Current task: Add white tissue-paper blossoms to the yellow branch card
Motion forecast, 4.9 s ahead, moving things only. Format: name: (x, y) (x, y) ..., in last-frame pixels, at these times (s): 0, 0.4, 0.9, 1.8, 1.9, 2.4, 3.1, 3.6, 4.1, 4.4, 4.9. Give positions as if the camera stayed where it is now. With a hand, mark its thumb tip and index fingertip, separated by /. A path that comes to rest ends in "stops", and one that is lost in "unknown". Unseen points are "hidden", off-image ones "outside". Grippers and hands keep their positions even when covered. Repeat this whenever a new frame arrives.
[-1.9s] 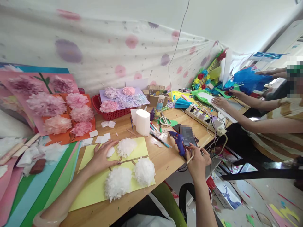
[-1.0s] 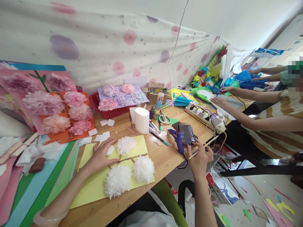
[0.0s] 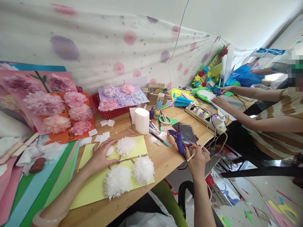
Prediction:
small white tissue piece: hidden hidden hidden hidden hidden hidden hidden hidden hidden (50, 147) (81, 144)
left hand: (118, 159)/(117, 142) (118, 159)/(117, 142) (118, 159)/(117, 142) (118, 160)/(117, 143) (118, 161)/(116, 143) (110, 157)/(111, 145) (92, 152)/(97, 153) (53, 150)/(54, 150) unknown

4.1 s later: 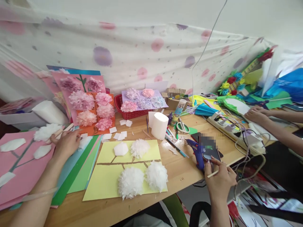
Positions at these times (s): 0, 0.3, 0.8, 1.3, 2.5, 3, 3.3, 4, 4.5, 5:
small white tissue piece: hidden (81, 137) (103, 138) (107, 137) (111, 137) (108, 135) stops

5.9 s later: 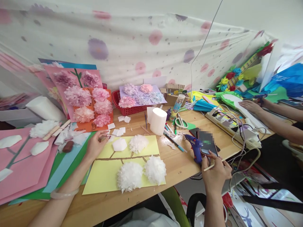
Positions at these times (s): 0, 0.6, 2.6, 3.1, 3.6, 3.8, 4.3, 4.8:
thin wooden stick: (213, 166) (215, 166) (235, 142) (225, 154) (188, 196) (181, 164) (164, 152) (166, 149)
smartphone with lit screen: (206, 143) (207, 142) (216, 135) stops
small white tissue piece: (106, 133) (107, 132) (110, 135) (114, 136) (118, 138) (124, 141) (135, 155) (140, 151)
left hand: (109, 137)/(107, 133) (110, 137)/(106, 133) (111, 138)/(108, 134) (114, 138)/(110, 134) (121, 141)/(116, 136) (126, 144)/(121, 137) (136, 157)/(133, 153) (140, 152)/(139, 149)
right hand: (205, 156)/(207, 156) (207, 156)/(208, 156) (216, 142)/(228, 140) unknown

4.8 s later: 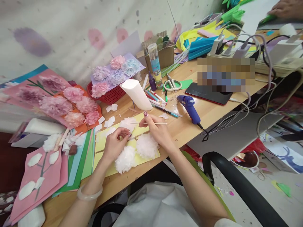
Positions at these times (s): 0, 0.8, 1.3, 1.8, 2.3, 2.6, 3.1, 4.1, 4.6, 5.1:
thin wooden stick: (148, 124) (158, 134) (264, 76) (257, 87) (250, 95) (242, 94) (233, 93) (236, 93) (236, 88) (232, 89)
smartphone with lit screen: (222, 79) (222, 79) (223, 81) (214, 90) (212, 92) (204, 94) (207, 89) (210, 90) (211, 86) (209, 85)
small white tissue piece: (129, 134) (117, 133) (105, 129) (105, 130) (107, 130) (105, 130) (106, 130) (108, 130) stops
left hand: (129, 135)/(128, 133) (118, 133)/(115, 131) (107, 131)/(105, 129) (104, 131)/(106, 129) (104, 131)/(107, 130) (102, 131)/(107, 130) (103, 130)/(107, 129) (106, 131)/(109, 129) (105, 130)/(109, 130) (108, 131)/(110, 130)
right hand: (145, 113)/(141, 126) (152, 129)/(149, 132) (227, 83)/(250, 78) (213, 93)/(233, 90) (207, 98)/(229, 101) (199, 104)/(217, 104) (200, 99)/(218, 98) (200, 101)/(220, 100) (201, 95)/(221, 96) (199, 93)/(217, 95)

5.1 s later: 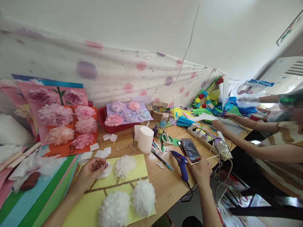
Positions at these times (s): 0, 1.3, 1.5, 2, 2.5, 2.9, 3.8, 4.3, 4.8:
thin wooden stick: (205, 160) (143, 177) (143, 181) (143, 186) (150, 182) (148, 176) (150, 176) stops
small white tissue piece: (106, 164) (126, 175) (127, 175) (127, 179) (116, 172) (110, 173) (125, 176) (122, 171) (120, 169)
left hand: (108, 165)/(104, 163) (125, 173)/(121, 166) (124, 175)/(120, 166) (124, 178)/(120, 168) (117, 174)/(110, 164) (111, 177)/(106, 164) (125, 186)/(127, 174) (123, 177)/(120, 165) (121, 174)/(117, 163)
right hand: (187, 155)/(196, 160) (131, 175)/(138, 177) (129, 176)/(136, 178) (134, 180)/(135, 183) (154, 173)/(143, 173) (153, 162)/(149, 178) (158, 165)/(150, 175) (152, 165)/(147, 174) (152, 166)/(147, 174)

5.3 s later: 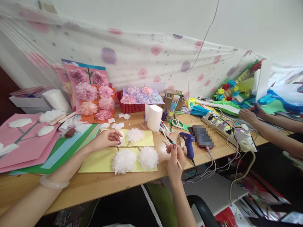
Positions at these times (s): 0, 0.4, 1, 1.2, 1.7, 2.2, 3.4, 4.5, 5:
thin wooden stick: (172, 150) (187, 163) (214, 140) (216, 138) (215, 130) hidden (203, 139) (183, 144) (155, 139)
blue hot glue gun: (188, 143) (188, 143) (188, 143) (188, 143) (188, 143) (188, 143) (189, 142) (178, 143) (151, 143)
small white tissue piece: (121, 140) (124, 145) stops
left hand: (122, 143)/(121, 137) (124, 147)/(123, 144) (124, 147)/(121, 144) (124, 147)/(122, 145) (124, 147)/(122, 144) (124, 147)/(122, 145) (125, 147)/(123, 145) (124, 149)/(122, 145) (124, 150)/(123, 146)
right hand: (174, 145)/(167, 148) (198, 167)/(181, 161) (195, 139)/(207, 140) (195, 139)/(205, 139) (195, 132)/(202, 133) unknown

